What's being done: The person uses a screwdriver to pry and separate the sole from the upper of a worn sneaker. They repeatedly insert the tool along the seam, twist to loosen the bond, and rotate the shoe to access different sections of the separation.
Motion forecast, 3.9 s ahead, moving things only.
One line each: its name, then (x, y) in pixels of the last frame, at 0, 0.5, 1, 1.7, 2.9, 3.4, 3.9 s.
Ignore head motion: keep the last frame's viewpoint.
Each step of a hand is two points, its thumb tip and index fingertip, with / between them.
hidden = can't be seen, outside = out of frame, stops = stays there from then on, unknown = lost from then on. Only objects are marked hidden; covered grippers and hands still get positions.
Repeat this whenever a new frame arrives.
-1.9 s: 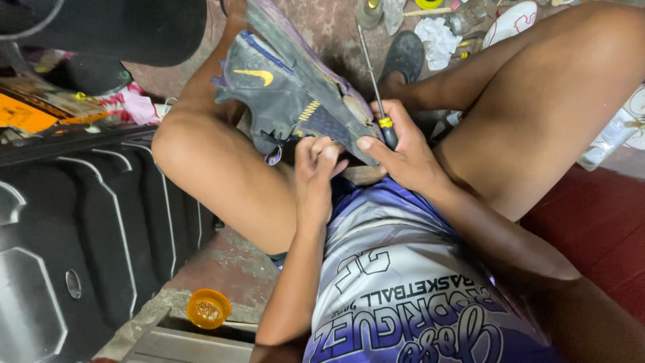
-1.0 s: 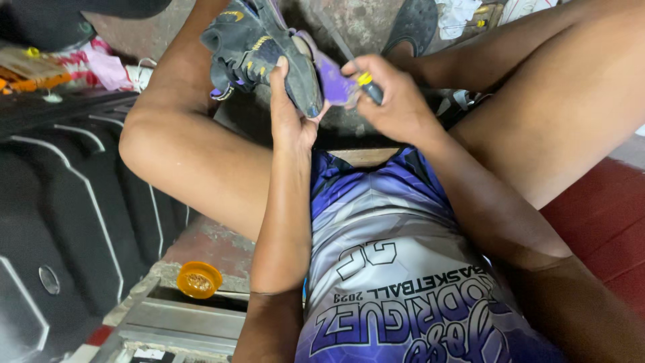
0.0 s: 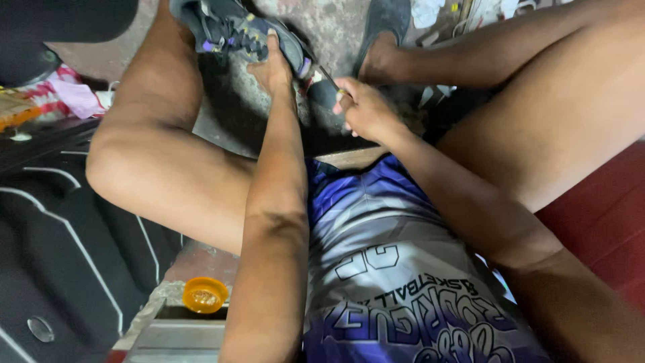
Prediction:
worn gray sneaker with purple sole: (245, 30) (269, 55) (270, 63) (273, 69) (277, 70) stops
screwdriver with yellow and black handle: (335, 86) (337, 94) (333, 103) stops
left hand: (274, 33)/(250, 68) (298, 60)/(267, 85) (300, 69)/(272, 96) (300, 74)/(287, 101) (308, 85)/(287, 97) stops
right hand: (341, 99)/(336, 84) (339, 98)/(335, 86) (336, 111)/(335, 100) (336, 120)/(335, 111) (337, 109)/(335, 98) (337, 111)/(334, 103) (338, 118)/(331, 103)

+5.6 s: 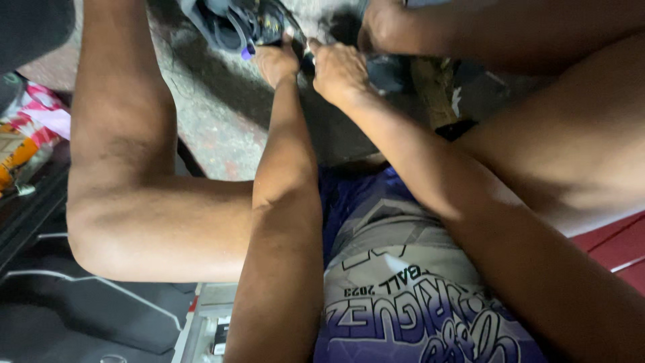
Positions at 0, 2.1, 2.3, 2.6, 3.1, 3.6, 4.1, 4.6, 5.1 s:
worn gray sneaker with purple sole: (242, 20) (289, 20) (278, 46) (277, 108) (281, 209) (327, 303) (315, 286) (363, 250) (346, 273)
screwdriver with yellow and black handle: (309, 55) (325, 87) (325, 87) (325, 87) (325, 87) (325, 87) hidden hidden hidden
left hand: (291, 30)/(260, 49) (271, 7)/outside (260, 38)/outside (177, 61)/(180, 21) (139, 215)/(114, 150) outside outside/(169, 293) outside (343, 314)/(233, 294)

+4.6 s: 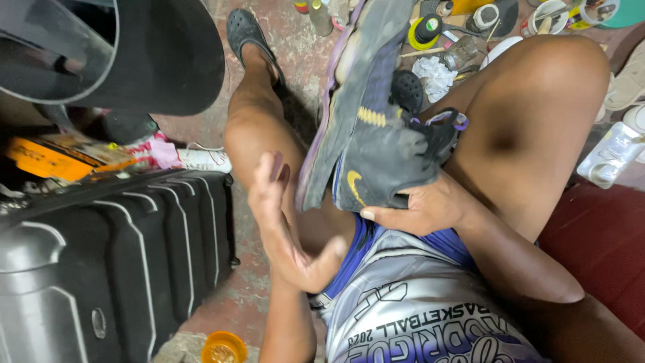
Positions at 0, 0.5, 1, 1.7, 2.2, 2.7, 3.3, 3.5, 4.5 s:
worn gray sneaker with purple sole: (373, 126) (358, 154) (357, 145) (348, 154) (348, 158) (344, 156) (353, 152) (346, 131) (285, 114)
left hand: (351, 225)/(268, 165) (345, 199)/(295, 129) (350, 186)/(293, 124) (329, 187)/(302, 142) (318, 183)/(303, 148) (316, 185)/(306, 155) (317, 185)/(307, 154) (322, 235)/(315, 236) (288, 109)/(274, 103)
right hand: (372, 215)/(360, 188) (392, 240)/(366, 212) (398, 185)/(411, 144) (347, 175)/(353, 146) (350, 174)/(344, 159) (347, 174)/(342, 158) (353, 166)/(347, 152) (353, 134)/(348, 123) (353, 147)/(353, 150)

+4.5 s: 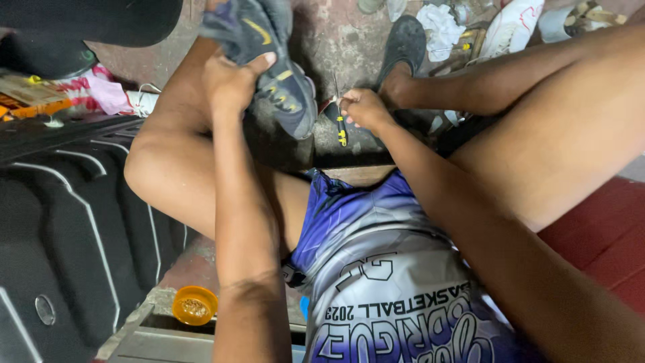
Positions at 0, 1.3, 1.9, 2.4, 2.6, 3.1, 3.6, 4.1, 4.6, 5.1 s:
worn gray sneaker with purple sole: (267, 63) (309, 83) (310, 88) (313, 90) (315, 93) (318, 94) (315, 93) (314, 85) (319, 94) (316, 94)
screwdriver with yellow and black handle: (340, 113) (340, 103) (339, 104) (342, 105) (344, 109) (342, 102) (339, 98) (346, 104) (347, 101) (327, 98)
left hand: (272, 57)/(253, 46) (309, 72)/(281, 71) (310, 76)/(283, 76) (314, 78)/(283, 78) (314, 78)/(284, 75) (316, 81)/(286, 76) (313, 82)/(285, 80) (312, 80)/(288, 75) (316, 82)/(284, 74) (315, 87)/(289, 79)
right hand: (343, 104)/(343, 107) (344, 110)/(341, 93) (344, 115)/(339, 96) (345, 107)/(342, 90) (350, 117)/(344, 96) (348, 113)/(342, 96) (346, 104)/(341, 96) (347, 108)/(342, 94) (354, 104)/(348, 96) (337, 108)/(335, 107)

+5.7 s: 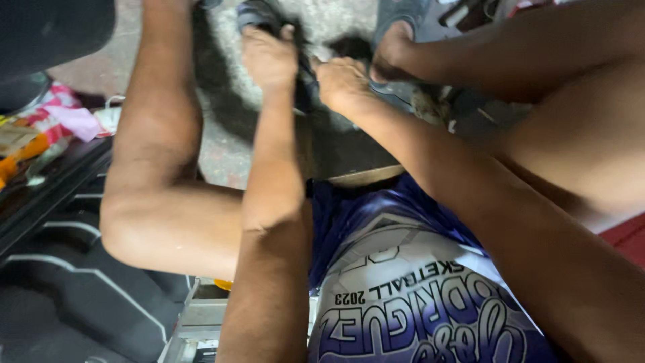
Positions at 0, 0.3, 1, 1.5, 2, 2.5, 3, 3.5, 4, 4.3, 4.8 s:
worn gray sneaker with purple sole: (282, 42) (281, 50) (280, 31) (254, 34) (223, 208) (186, 333) (180, 305) (188, 275) (181, 254) (172, 281) (206, 234)
screwdriver with yellow and black handle: (316, 67) (312, 56) (311, 42) (310, 26) (358, 181) (256, 302) (197, 269) (193, 233) (235, 265) (328, 276) (335, 258)
left hand: (291, 27)/(252, 26) (285, 25)/(255, 31) (285, 27)/(275, 27) (262, 42)/(235, 77) (247, 245)/(209, 213) (210, 301)/(180, 296) (237, 290)/(218, 282) (241, 270)/(229, 256) (210, 265)/(200, 246) (203, 296)/(195, 265) (240, 247)/(242, 211)
right hand: (328, 79)/(314, 60) (323, 66)/(318, 59) (306, 42)/(310, 41) (307, 53)/(294, 30) (416, 209)/(352, 155) (283, 332)/(276, 305) (230, 287)/(220, 269) (228, 261)/(217, 237) (245, 280)/(217, 270) (358, 287)/(330, 276) (381, 279)/(345, 257)

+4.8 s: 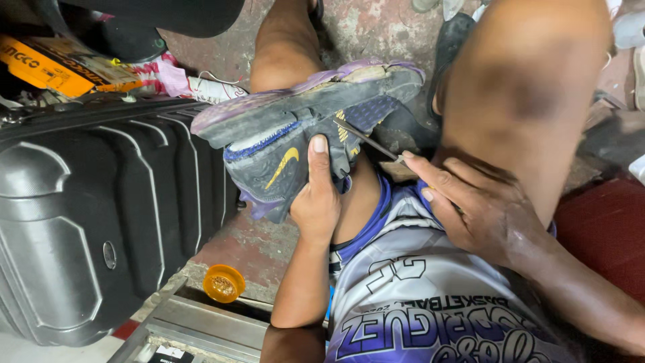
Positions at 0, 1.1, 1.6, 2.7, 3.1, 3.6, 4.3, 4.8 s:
worn gray sneaker with purple sole: (297, 129) (310, 130) (313, 122) (321, 108) (327, 103) (323, 105) stops
screwdriver with yellow and black handle: (399, 159) (409, 165) (404, 155) (406, 141) (414, 163) (407, 141) (403, 167) (398, 137)
left hand: (321, 143)/(325, 132) (342, 145)/(347, 132) (346, 138)/(358, 125) (357, 121)/(369, 103) (362, 115)/(373, 104) (356, 114)/(367, 101) (359, 117)/(373, 109) (356, 113)/(362, 97)
right hand: (428, 194)/(411, 153) (436, 204)/(421, 160) (426, 196)/(417, 153) (425, 179)/(416, 137) (425, 181)/(404, 144) (424, 179)/(413, 132) (415, 180)/(393, 138) (419, 172)/(406, 126)

